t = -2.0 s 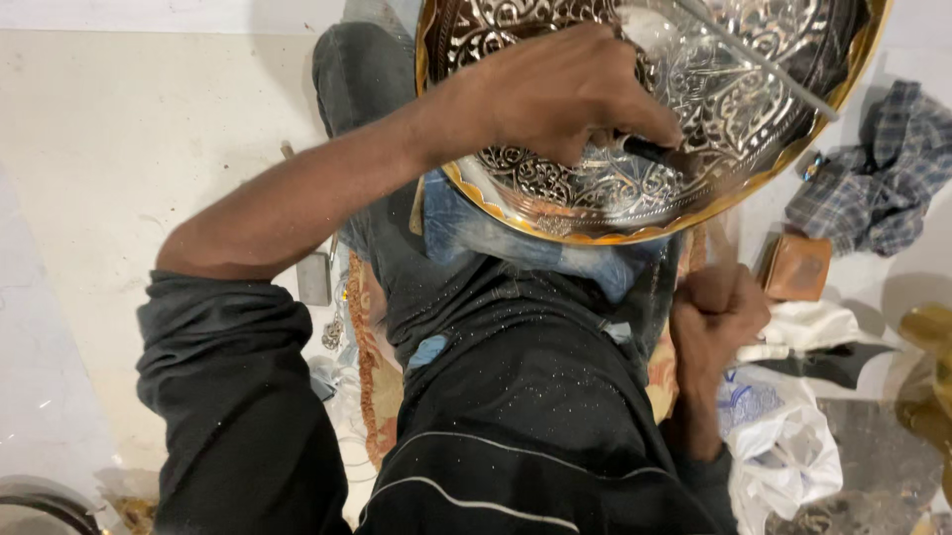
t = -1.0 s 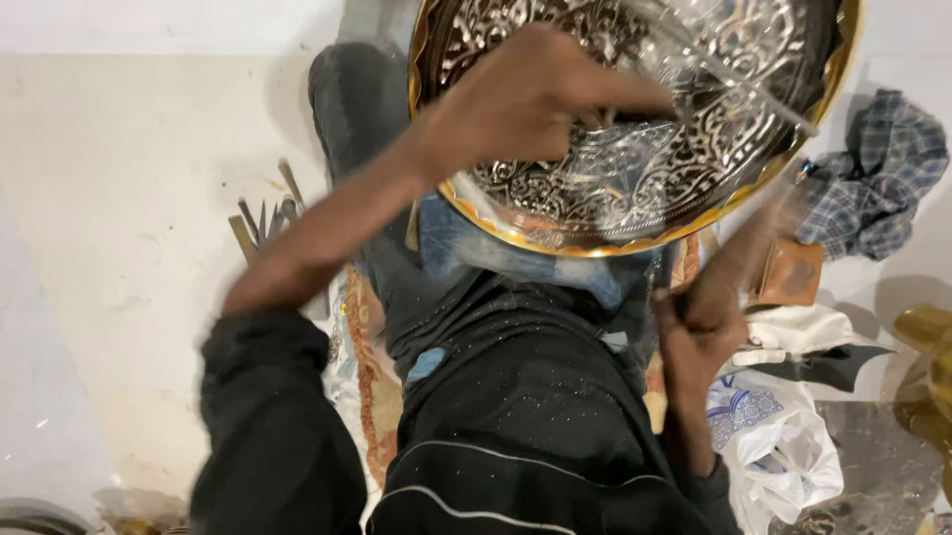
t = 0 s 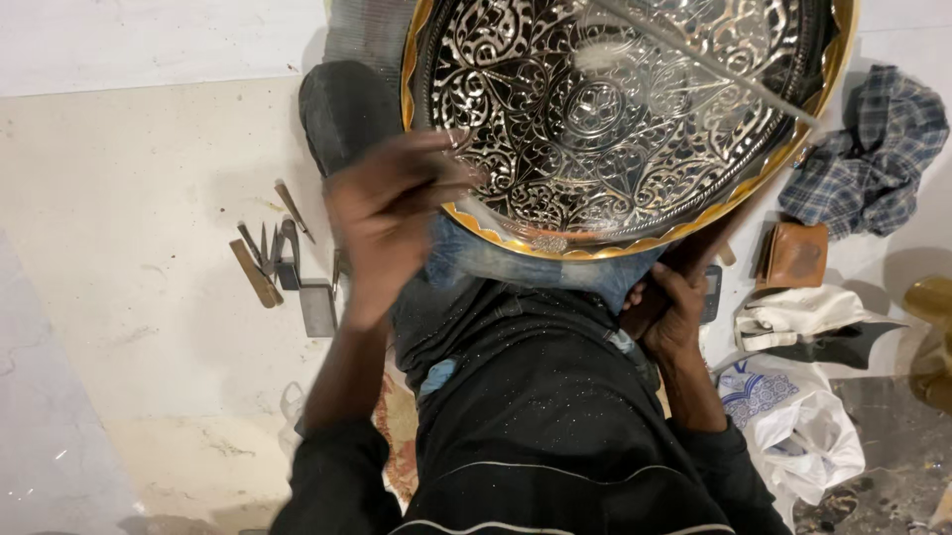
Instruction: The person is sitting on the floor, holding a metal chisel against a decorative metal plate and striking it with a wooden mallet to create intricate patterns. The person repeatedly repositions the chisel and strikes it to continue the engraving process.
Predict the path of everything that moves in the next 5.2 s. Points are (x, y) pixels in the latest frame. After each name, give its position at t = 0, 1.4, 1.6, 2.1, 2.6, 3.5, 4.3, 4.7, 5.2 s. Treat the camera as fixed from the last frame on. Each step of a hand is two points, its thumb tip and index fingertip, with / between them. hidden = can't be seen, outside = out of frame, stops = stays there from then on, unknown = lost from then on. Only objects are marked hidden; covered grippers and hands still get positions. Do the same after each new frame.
dark metal chisel: hidden (566, 176) (566, 172) (561, 163) (557, 156) (558, 152) (564, 145) stops
wooden mallet stick: (696, 253) (703, 238) (676, 218) (704, 214) (663, 198) (709, 211) (787, 186) (788, 187) (674, 185)
left hand: (442, 174)/(446, 157) (523, 167)/(570, 154) (515, 160)/(572, 152) (510, 155)/(570, 144) (512, 147)/(564, 132) (505, 144)/(562, 129) (513, 138)/(567, 119) (506, 140)/(564, 126) (522, 128)/(576, 117)
right hand: (659, 266)/(656, 266) (698, 295)/(728, 251) (693, 304)/(731, 249) (697, 298)/(724, 238) (692, 288)/(733, 232) (699, 281)/(728, 222) (714, 277)/(735, 226) (710, 269)/(728, 222) (714, 291)/(738, 226)

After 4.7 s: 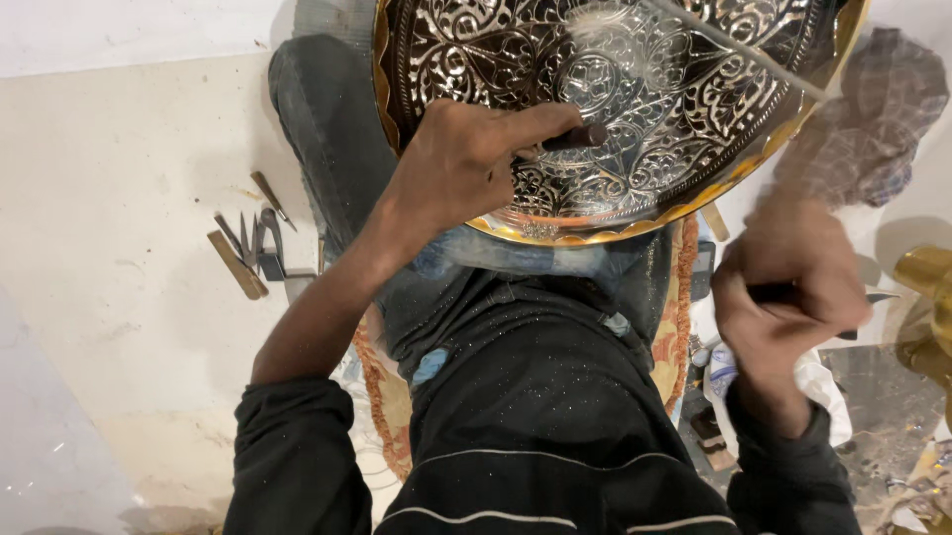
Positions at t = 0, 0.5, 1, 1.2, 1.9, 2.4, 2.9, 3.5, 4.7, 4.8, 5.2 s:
dark metal chisel: (568, 138) (571, 137) (574, 129) (575, 129) (553, 91) (578, 133) (583, 131) stops
wooden mallet stick: (811, 181) (686, 180) (694, 170) (701, 174) (722, 188) (664, 185) (785, 181) (739, 195) (757, 158) (756, 171) (715, 167)
left hand: (506, 137)/(569, 121) (523, 124)/(582, 111) (528, 125)/(581, 102) (519, 121)/(581, 106) (542, 110)/(565, 59) (532, 119)/(589, 112) (533, 130)/(592, 108) (534, 122)/(592, 105) (534, 125)/(593, 107) (532, 131)/(586, 112) (528, 122)/(598, 103)
right hand: (724, 267)/(745, 219) (729, 290)/(756, 223) (732, 275)/(760, 215) (729, 265)/(761, 222) (686, 273)/(740, 207) (653, 280)/(699, 227) (702, 266)/(744, 207) (705, 273)/(738, 205) (717, 261)/(780, 194) (741, 276)/(787, 199) (750, 260)/(770, 171)

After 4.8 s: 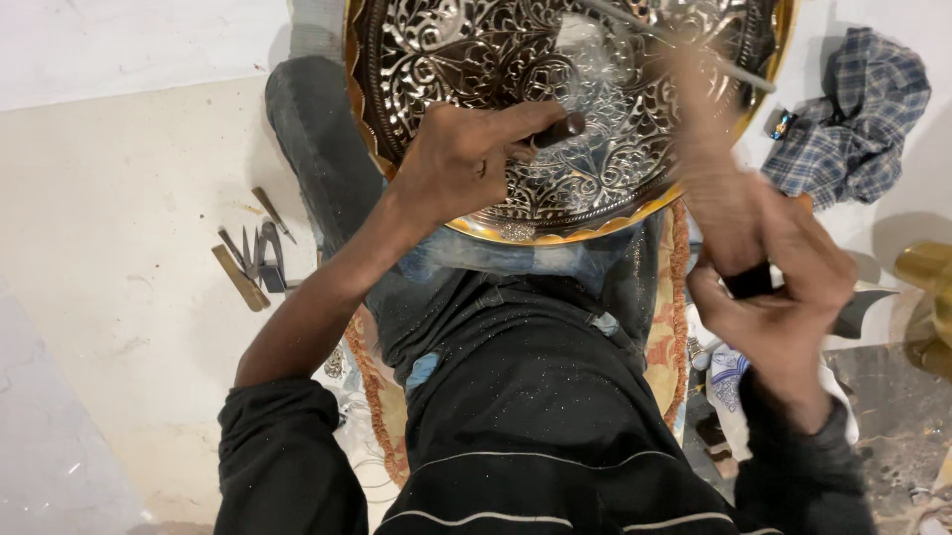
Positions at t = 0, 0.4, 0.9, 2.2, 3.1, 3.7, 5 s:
wooden mallet stick: (714, 163) (673, 162) (723, 151) (714, 164) (731, 160) (658, 178) (702, 209)
left hand: (501, 138)/(549, 116) (495, 130)/(559, 108) (497, 125)/(560, 99) (496, 117)/(562, 97) (488, 134)/(552, 108) (483, 126)/(554, 108) (487, 137)/(552, 114)
right hand: (710, 267)/(744, 189) (717, 251)/(723, 163) (719, 257)/(746, 169) (701, 262)/(726, 184) (692, 270)/(704, 226) (694, 269)/(722, 196) (681, 274)/(698, 200)

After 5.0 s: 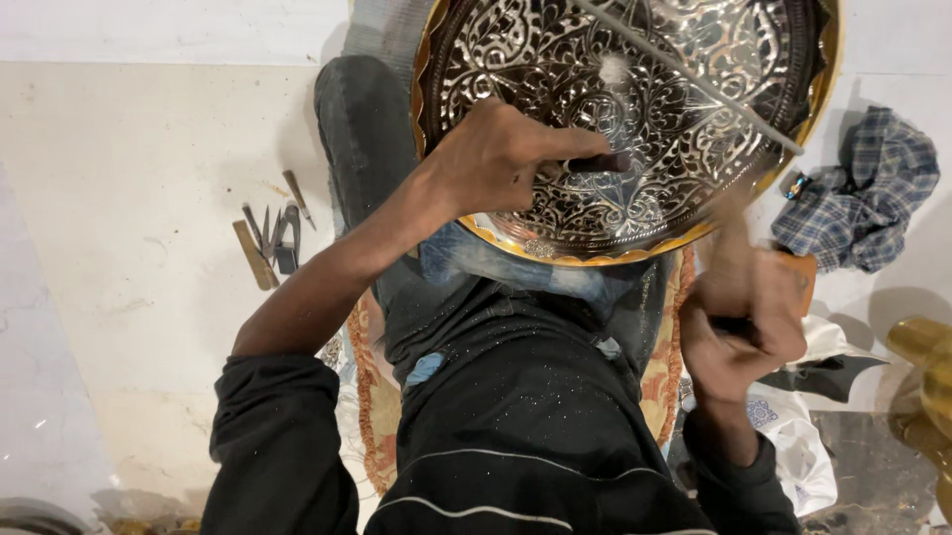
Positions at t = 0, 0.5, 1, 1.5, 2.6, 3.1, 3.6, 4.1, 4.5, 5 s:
dark metal chisel: (593, 163) (593, 163) (591, 163) (592, 166) (587, 168) (588, 169) (585, 172) stops
wooden mallet stick: (729, 250) (723, 264) (686, 222) (741, 246) (723, 291) (678, 240) (758, 263) (680, 267) (722, 281) (693, 279)
left hand: (536, 158)/(602, 146) (532, 156)/(603, 143) (530, 157)/(602, 145) (531, 151)/(607, 148) (524, 156)/(601, 154) (519, 159)/(599, 154) (529, 156)/(600, 158) (513, 162)/(596, 164) stops
right hand: (701, 307)/(728, 241) (692, 300)/(722, 250) (694, 313)/(734, 249) (680, 320)/(713, 263) (671, 313)/(708, 267) (678, 323)/(707, 281) (681, 311)/(704, 290) (669, 318)/(713, 277) (669, 324)/(695, 288) (660, 316)/(696, 289)

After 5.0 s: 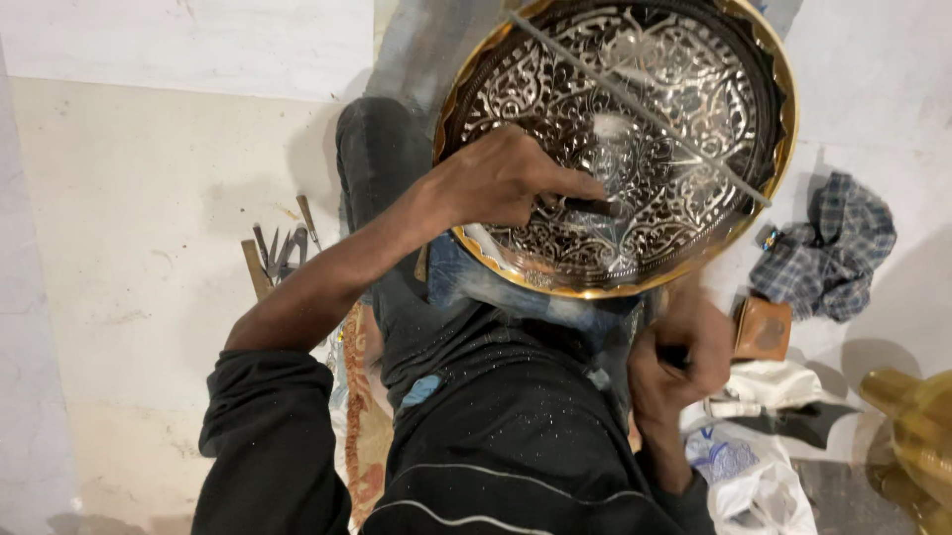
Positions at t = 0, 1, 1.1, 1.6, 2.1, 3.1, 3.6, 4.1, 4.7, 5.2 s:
dark metal chisel: (588, 205) (585, 206) (586, 210) (588, 170) (590, 200) (599, 197) stops
wooden mallet stick: (681, 297) (646, 275) (682, 294) (621, 292) (703, 241) (661, 161) (657, 166) (660, 160) (677, 159) (693, 165)
left hand: (529, 185)/(601, 192) (529, 175)/(603, 193) (545, 183)/(606, 204) (568, 188)/(609, 168) (548, 192)/(596, 187) (553, 182)/(610, 182) (544, 191)/(614, 182) stops
right hand: (652, 330)/(684, 305) (645, 336)/(682, 296) (645, 347)/(682, 299) (576, 369)/(597, 334) (623, 329)/(648, 318) (688, 290)/(709, 258) (672, 295)/(700, 269) (669, 286)/(691, 259) (666, 278)/(694, 251) (667, 270)/(697, 246)

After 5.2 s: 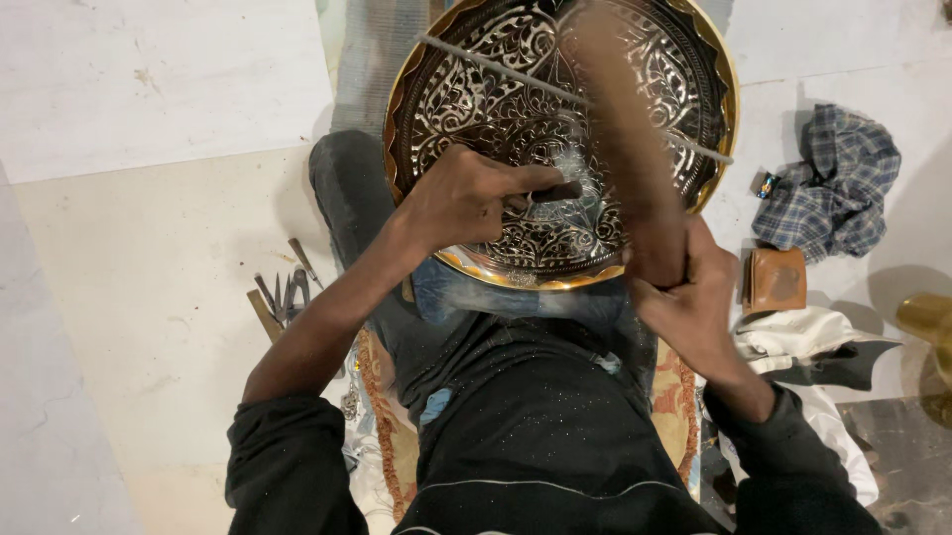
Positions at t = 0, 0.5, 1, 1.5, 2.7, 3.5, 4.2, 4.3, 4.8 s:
wooden mallet stick: (632, 146) (702, 145) (582, 164) (598, 156) (618, 177) (676, 133) (716, 131) (589, 150) (630, 148)
right hand: (630, 254)/(654, 225) (624, 269)/(646, 236) (622, 274)/(639, 243) (624, 271)/(648, 244) (604, 293)/(632, 262) (632, 269)/(657, 232) (623, 278)/(648, 235) (633, 288)/(649, 244) (625, 279)/(650, 248)

